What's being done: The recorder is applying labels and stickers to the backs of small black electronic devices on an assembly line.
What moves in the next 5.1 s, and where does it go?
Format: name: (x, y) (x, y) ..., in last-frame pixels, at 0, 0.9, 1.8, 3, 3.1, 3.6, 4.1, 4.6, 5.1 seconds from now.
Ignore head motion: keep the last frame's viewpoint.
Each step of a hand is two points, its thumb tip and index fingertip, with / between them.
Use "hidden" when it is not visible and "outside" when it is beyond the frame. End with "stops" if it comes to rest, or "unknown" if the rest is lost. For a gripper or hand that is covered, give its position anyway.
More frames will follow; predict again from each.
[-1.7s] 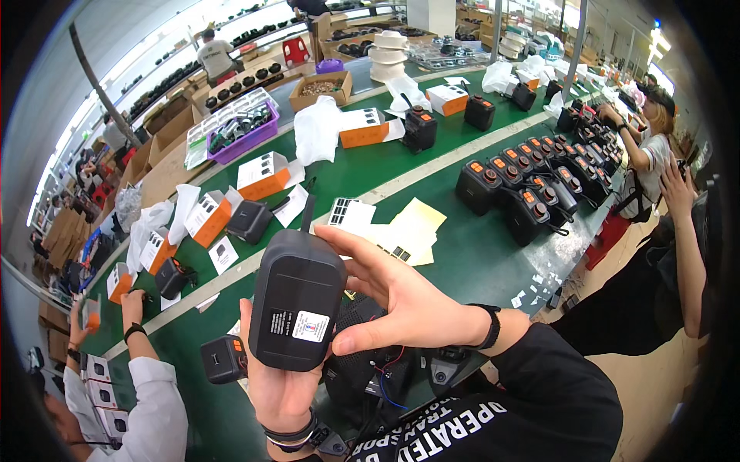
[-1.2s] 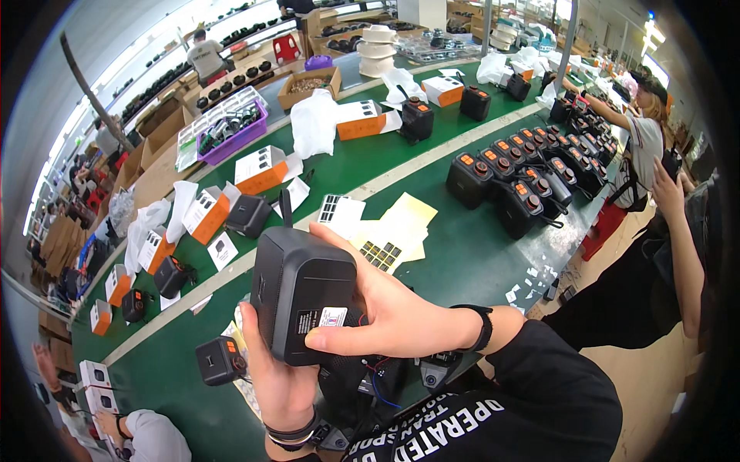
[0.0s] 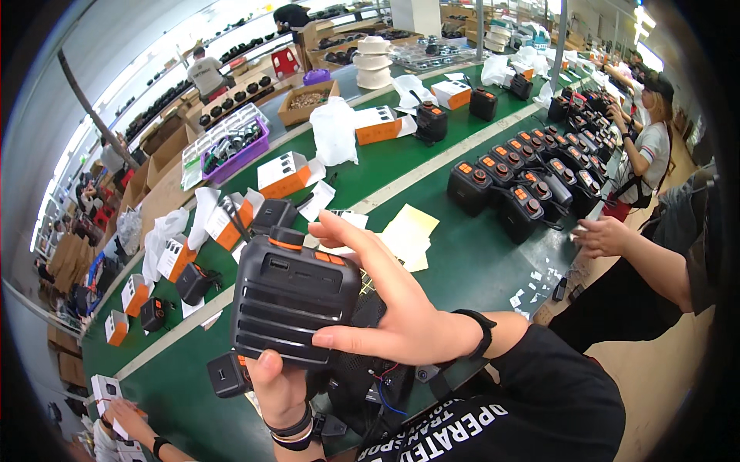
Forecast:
black speaker with orange buttons: (295, 300) (337, 177) stops
black speaker with orange buttons: (273, 217) (273, 217) (242, 318) (204, 379) (212, 369) (215, 360) (193, 354) (170, 366) (261, 221)
left hand: (263, 354)/(273, 296) (205, 438)/(152, 352) (276, 364)/(188, 306) (182, 370)/(203, 334) (186, 349)/(215, 324) (211, 340)/(241, 329) (196, 362)/(198, 323) (185, 359)/(200, 323) (210, 446)/(206, 397)
right hand: (321, 344)/(333, 212) (304, 205)/(311, 170) (286, 305)/(241, 294) (283, 399)/(242, 302) (274, 393)/(250, 295) (255, 387)/(248, 310) (250, 371)/(244, 284) (235, 376)/(226, 295) (269, 229)/(290, 208)

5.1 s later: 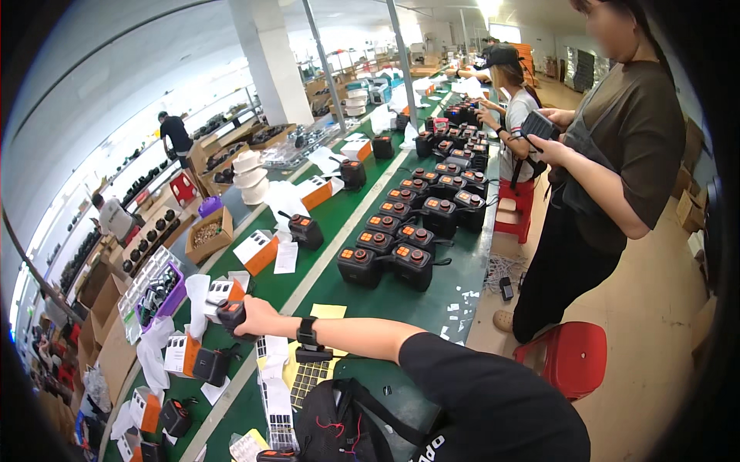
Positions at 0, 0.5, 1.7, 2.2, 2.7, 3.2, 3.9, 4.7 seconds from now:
black speaker with orange buttons: (212, 365) (212, 365) outside outside outside (229, 461) outside outside
left hand: outside outside outside outside outside/(197, 453) outside/(194, 448) outside/(204, 457) outside
right hand: (238, 332)/(247, 308) (207, 362)/(219, 341) outside/(223, 396) outside/(226, 425) (246, 447)/(220, 421) (233, 451)/(206, 418) outside/(195, 437) outside/(177, 438)

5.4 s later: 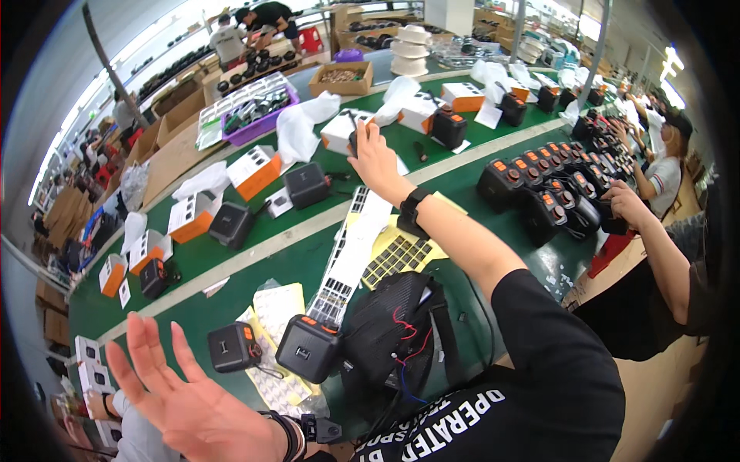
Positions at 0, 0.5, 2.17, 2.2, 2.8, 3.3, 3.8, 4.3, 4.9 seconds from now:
black speaker with orange buttons: (358, 141) (384, 154) stops
black speaker with orange buttons: (306, 185) (314, 183) (210, 338) (207, 337) (189, 328) (229, 304) (260, 242) (319, 181) (400, 153)
black speaker with orange buttons: (231, 224) (231, 224) (231, 224) (231, 224) (231, 224) (231, 224) (231, 224) (231, 224) (262, 214)
left hand: (147, 427)/(110, 337) (144, 452)/(98, 384) (209, 312)/(211, 276) (201, 308)/(211, 273) (196, 301)/(232, 279) (274, 321)/(241, 274) (241, 346)/(189, 288) (160, 404)/(128, 335) (149, 372)/(121, 318)
right hand: (351, 160)/(363, 124) (305, 186)/(336, 175) (327, 293)/(318, 224) (322, 299)/(313, 226) (265, 360)/(256, 245) (293, 331)/(294, 231) (291, 238)/(303, 221) (297, 193)/(310, 160) (277, 230)/(285, 185)

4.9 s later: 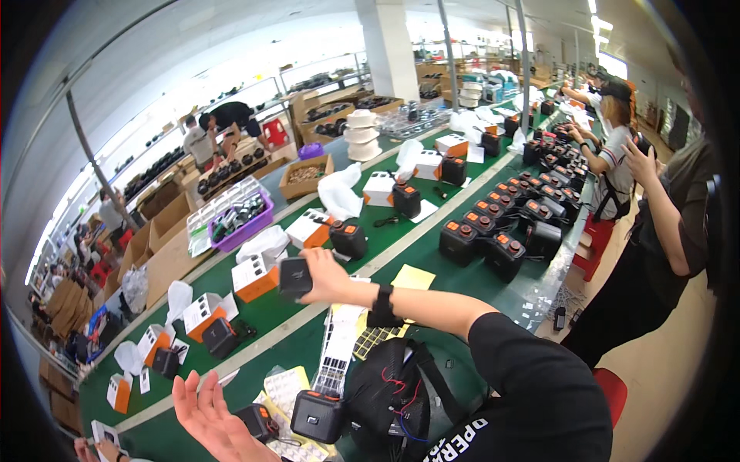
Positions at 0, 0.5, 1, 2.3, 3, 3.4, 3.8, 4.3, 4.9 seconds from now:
black speaker with orange buttons: (296, 277) (317, 370) (339, 376) (313, 327) (308, 264) (341, 239) stops
black speaker with orange buttons: (221, 337) (221, 337) (221, 337) (221, 337) (221, 337) (221, 337) (260, 301) (260, 299) (266, 293)
left hand: (224, 418)/(175, 376) (298, 388)/(263, 354) (293, 389)/(272, 352) (268, 350)/(259, 325) (265, 391)/(212, 352) (245, 406)/(186, 365) (200, 417)/(149, 368) (193, 422)/(141, 375) (166, 423)/(124, 382)
right hand: (302, 298)/(303, 255) (354, 388)/(345, 366) (350, 397)/(337, 310) (337, 366)/(349, 270) (319, 284)/(329, 255) (328, 260)/(335, 232) (257, 311)/(276, 296) (262, 323)/(264, 284) (262, 318)/(265, 279)

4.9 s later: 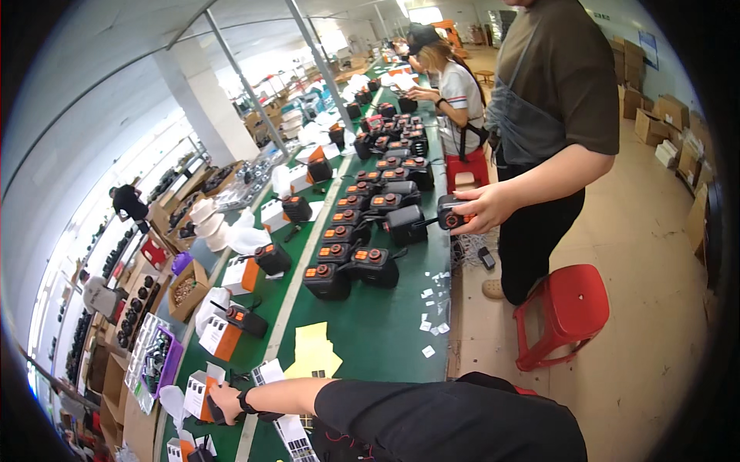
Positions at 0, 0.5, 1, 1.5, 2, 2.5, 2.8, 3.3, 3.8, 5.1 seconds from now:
black speaker with orange buttons: (217, 407) (227, 417) (256, 445) outside outside outside (238, 459) (226, 458) outside hidden
black speaker with orange buttons: (202, 455) (202, 455) (202, 455) (202, 455) (202, 455) (202, 455) (202, 455) (202, 455) (202, 455) (204, 418)
right hand: (233, 425)/(213, 393) outside outside/(223, 441) outside/(242, 433) (267, 439)/(244, 425) (296, 461)/(284, 459) outside/(275, 456) (265, 439)/(231, 411) (225, 368)/(215, 346) (241, 441)/(185, 382)

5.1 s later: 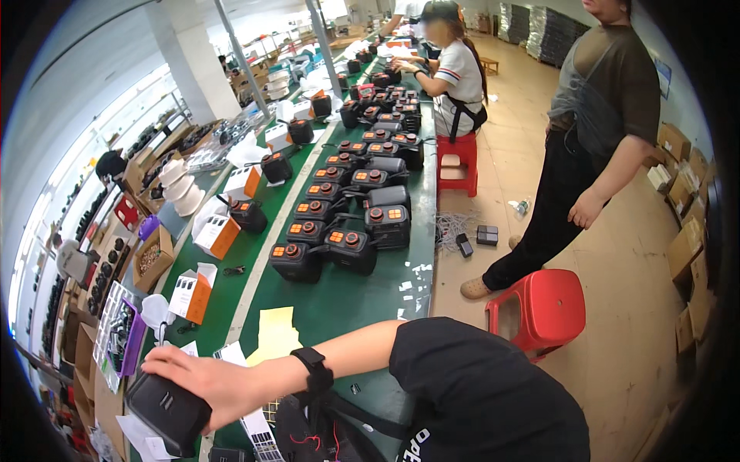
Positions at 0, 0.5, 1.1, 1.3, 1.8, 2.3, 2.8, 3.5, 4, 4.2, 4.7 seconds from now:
black speaker with orange buttons: (169, 410) hidden hidden hidden outside hidden hidden hidden (203, 298) (205, 298) (209, 291)
black speaker with orange buttons: outside outside outside outside outside outside outside outside outside outside (181, 375)
left hand: (145, 426)/(154, 401) (177, 261)/(203, 236) (223, 223)/(250, 212) (210, 264)/(237, 251) outside (196, 329)/(211, 296) (140, 316)/(145, 297) (114, 373)/(109, 362) unknown
right hand: (209, 429)/(147, 367) outside outside outside outside/(198, 441) outside/(187, 434) outside/(172, 430) (199, 422)/(184, 393) (209, 313)/(214, 289) (209, 309)/(211, 285) (207, 380)/(196, 349)

